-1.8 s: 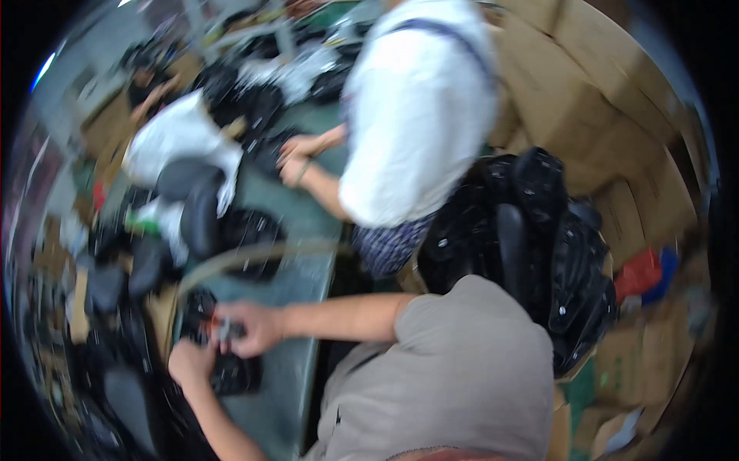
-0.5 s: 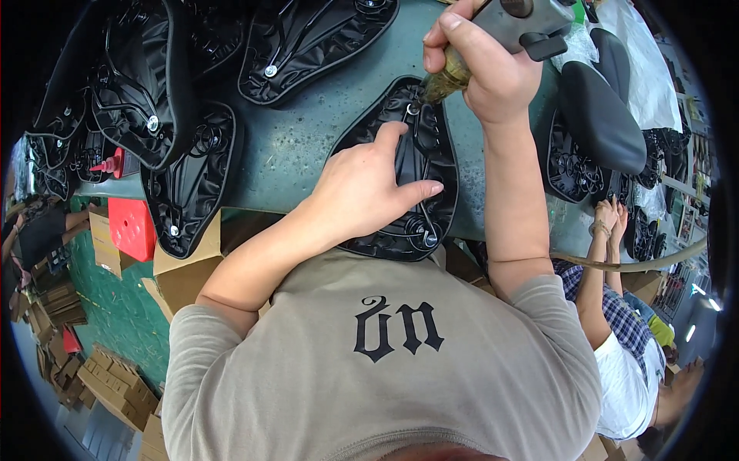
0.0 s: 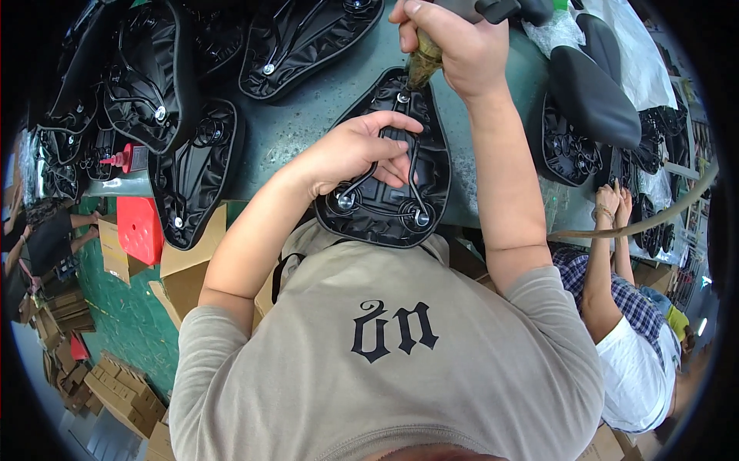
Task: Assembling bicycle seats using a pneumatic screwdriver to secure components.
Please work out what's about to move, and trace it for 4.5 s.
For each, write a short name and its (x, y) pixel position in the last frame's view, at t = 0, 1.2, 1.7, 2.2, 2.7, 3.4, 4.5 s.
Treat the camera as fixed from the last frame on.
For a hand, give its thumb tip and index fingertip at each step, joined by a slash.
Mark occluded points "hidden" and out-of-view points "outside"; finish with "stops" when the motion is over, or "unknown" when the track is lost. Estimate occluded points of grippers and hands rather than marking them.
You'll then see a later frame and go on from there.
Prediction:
pneumatic screwdriver: (450, 17) (576, 128) (601, 186) (557, 179) (565, 207) (578, 161) (600, 116)
black bicycle seat: (387, 164) (391, 144) (373, 143) (378, 135) (371, 135) (237, 326) hidden
black bicycle seat: (568, 144) hidden hidden hidden hidden hidden (552, 122)
left hand: (407, 146)/(418, 135) (391, 125)/(402, 109) (398, 136)/(377, 118) (382, 139)/(368, 112) (375, 142)/(360, 119) (232, 327)/(224, 329) (343, 186)/(349, 173)
right hand: (421, 5)/outside (551, 112)/(552, 80) (631, 192)/(639, 130) (506, 157)/(533, 122) (530, 194)/(554, 146) (568, 145)/(572, 102) (587, 93)/(588, 81)

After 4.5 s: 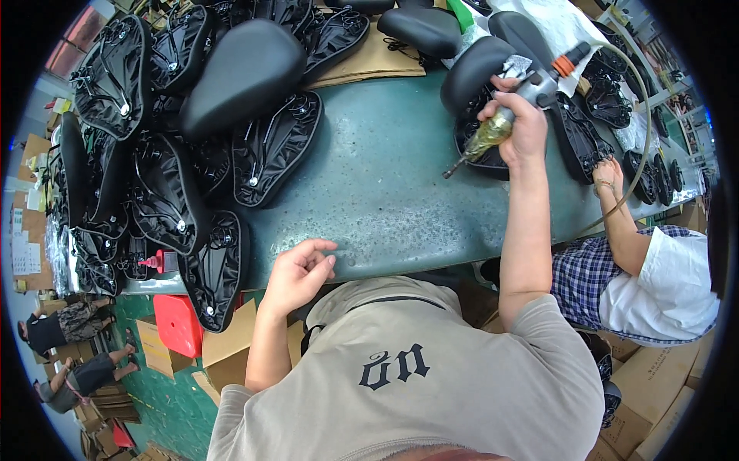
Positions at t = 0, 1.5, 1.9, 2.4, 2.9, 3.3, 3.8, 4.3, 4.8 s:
pneumatic screwdriver: (520, 106) (381, 106) (353, 108) (347, 105) (396, 117) (477, 180) (447, 149) (438, 140) (445, 228)
black bicycle seat: (485, 138) (356, 240) (353, 235) (352, 236) (357, 235) (339, 232) (338, 230) (335, 231) (327, 226)
left hand: (329, 261)/(332, 250) (338, 223)/(322, 227) (338, 221)/(325, 222) (335, 218)/(323, 226) (323, 225)/(320, 234) (334, 236)/(316, 193) (337, 209)/(343, 195) (341, 214)/(345, 200) (344, 220)/(325, 200)
right hand: (498, 93)/(496, 82) (345, 119)/(345, 96) (322, 127)/(326, 106) (321, 122)/(321, 115) (364, 123)/(347, 90) (487, 171)/(455, 129) (434, 142)/(416, 109) (434, 138)/(411, 112) (441, 227)/(418, 177)

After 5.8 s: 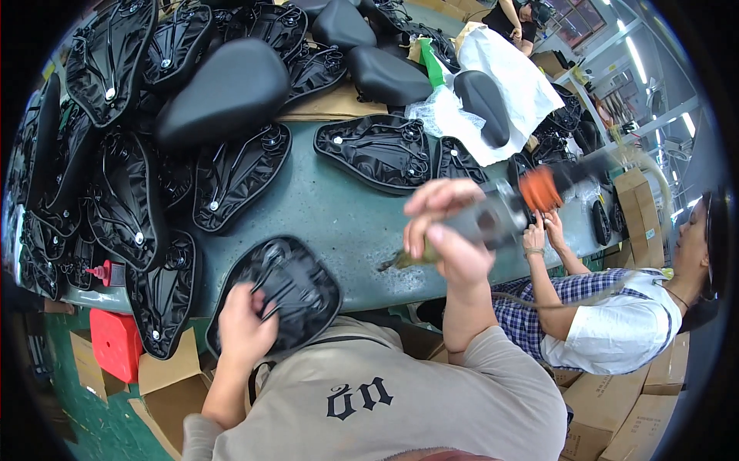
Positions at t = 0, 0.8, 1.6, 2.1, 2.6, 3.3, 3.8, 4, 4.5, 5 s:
pneumatic screwdriver: (491, 221) (383, 181) (450, 240) (345, 196) (311, 179) (443, 270) (423, 265) (417, 263) (420, 280) (418, 227)
black bicycle seat: (277, 297) (209, 403) hidden hidden hidden hidden hidden hidden hidden hidden
black bicycle seat: (378, 150) (362, 148) (355, 217) (346, 222) (353, 232) (310, 246) (312, 251) (313, 251) (314, 250) (301, 278)
left hand: (268, 307)/(255, 293) (237, 361)/(234, 351) (318, 264)/(314, 242) (311, 263)/(310, 246) (312, 262)/(308, 245) (279, 290)/(264, 274) (318, 245)/(311, 220) (319, 243)/(313, 220) (313, 240)/(311, 222) (290, 263)/(297, 251)
right hand: (431, 231)/(435, 202) (366, 185)/(367, 177) (422, 238)/(423, 203) (311, 200)/(303, 177) (287, 198)/(281, 183) (459, 270)/(439, 226) (388, 267)/(403, 232) (389, 265)/(404, 232) (399, 287)/(407, 255) (432, 217)/(411, 179)

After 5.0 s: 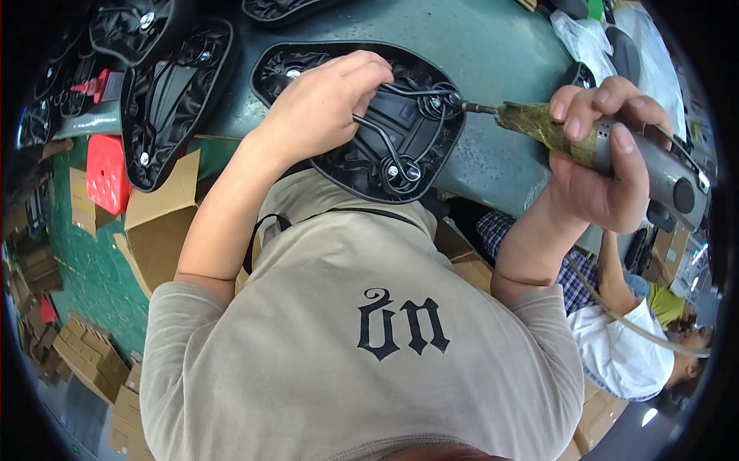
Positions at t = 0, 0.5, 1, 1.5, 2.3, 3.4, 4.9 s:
pneumatic screwdriver: (612, 152) (583, 100) (613, 139) (584, 134) (598, 191) (529, 57) (635, 242)
black bicycle seat: (364, 118) (363, 114) (347, 130) (205, 271) hidden hidden hidden
black bicycle seat: (577, 78) hidden hidden hidden (477, 95) (436, 82) (522, 115)
left hand: (364, 93)/(381, 81) (358, 99)/(385, 80) (349, 117)/(355, 93) (192, 282)/(188, 281) (410, 133)/(415, 48) (414, 138)/(410, 64) (463, 112)/(473, 69)
right hand: (627, 155)/(646, 102) (570, 86)/(577, 40) (649, 144)/(654, 94) (584, 108)/(581, 111) (555, 173)/(571, 147) (463, 34)/(501, 0) (632, 230)/(658, 212)

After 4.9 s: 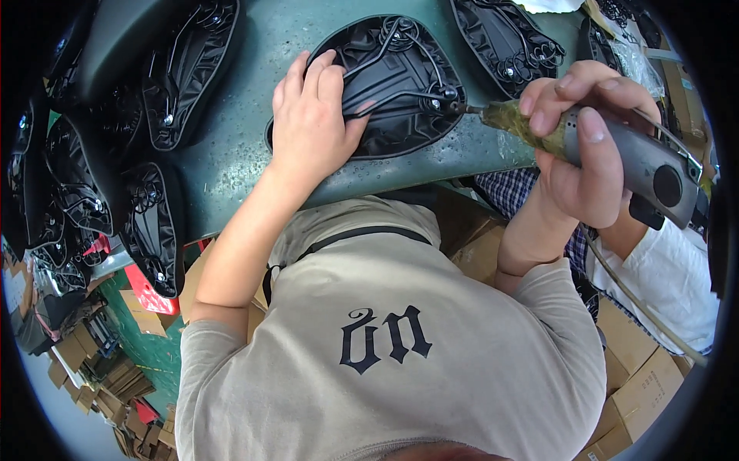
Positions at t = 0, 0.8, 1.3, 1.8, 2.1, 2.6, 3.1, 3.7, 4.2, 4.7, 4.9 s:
pneumatic screwdriver: (606, 150) (562, 113) (477, 84) (414, 28) (429, 31) (509, 42) (434, 106) (273, 172) (209, 197) (216, 177) (407, 247)
black bicycle seat: (375, 90) (338, 95) (253, 185) (216, 210) (223, 208) (238, 303) (230, 338) hidden hidden hidden hidden
black bicycle seat: (505, 40) (505, 40) (505, 40) (505, 40) (505, 40) (468, 15) (346, 89) (335, 129) (321, 135) (335, 142) (288, 156)
left hand: (365, 107)/(339, 66) (352, 102)/(335, 69) (271, 141)/(268, 129) (268, 141)/(270, 128) (272, 140)/(276, 118) (229, 319)/(216, 308) (263, 244)/(239, 234) (328, 180)/(279, 117) (327, 178)/(278, 116) (320, 183)/(274, 120) (271, 215)/(222, 166)
right hand: (597, 133)/(617, 83) (532, 92)/(545, 51) (508, 72)/outside (395, 11)/outside (418, 7)/outside (484, 18)/(486, 17) (412, 135)/(406, 114) (262, 154)/(208, 113) (218, 195)/(201, 171) (229, 179)/(174, 150) (500, 299)/(327, 187)

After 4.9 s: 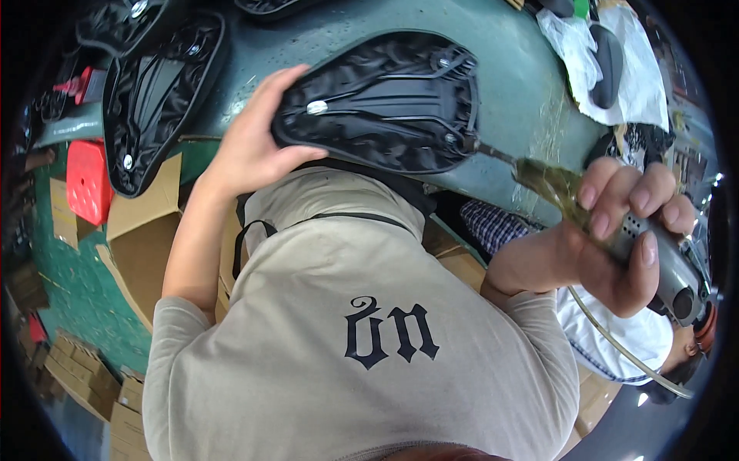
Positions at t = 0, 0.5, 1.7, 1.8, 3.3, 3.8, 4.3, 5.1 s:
pneumatic screwdriver: (618, 230) (607, 238) (592, 142) (590, 136) (548, 93) (571, 67) (550, 23) (611, 110)
black bicycle seat: (381, 104) (379, 101) (357, 130) (356, 130) (174, 248) hidden hidden hidden
black bicycle seat: hidden hidden hidden hidden hidden outside outside (498, 74)
left hand: (322, 150)/(312, 68) (391, 104)/(385, 70) (335, 101)/(355, 86) (337, 102)/(357, 87) (188, 252)/(189, 253) (258, 191)/(254, 193) (271, 191)/(267, 193) (513, 101)/(542, 47)
right hand: (640, 263)/(676, 209) (600, 238)/(636, 200) (609, 141)/(619, 91) (598, 129)/(608, 80) (536, 80)/(539, 62) (559, 49)/(563, 42) (560, 10)/(560, 10) (584, 107)/(591, 89)

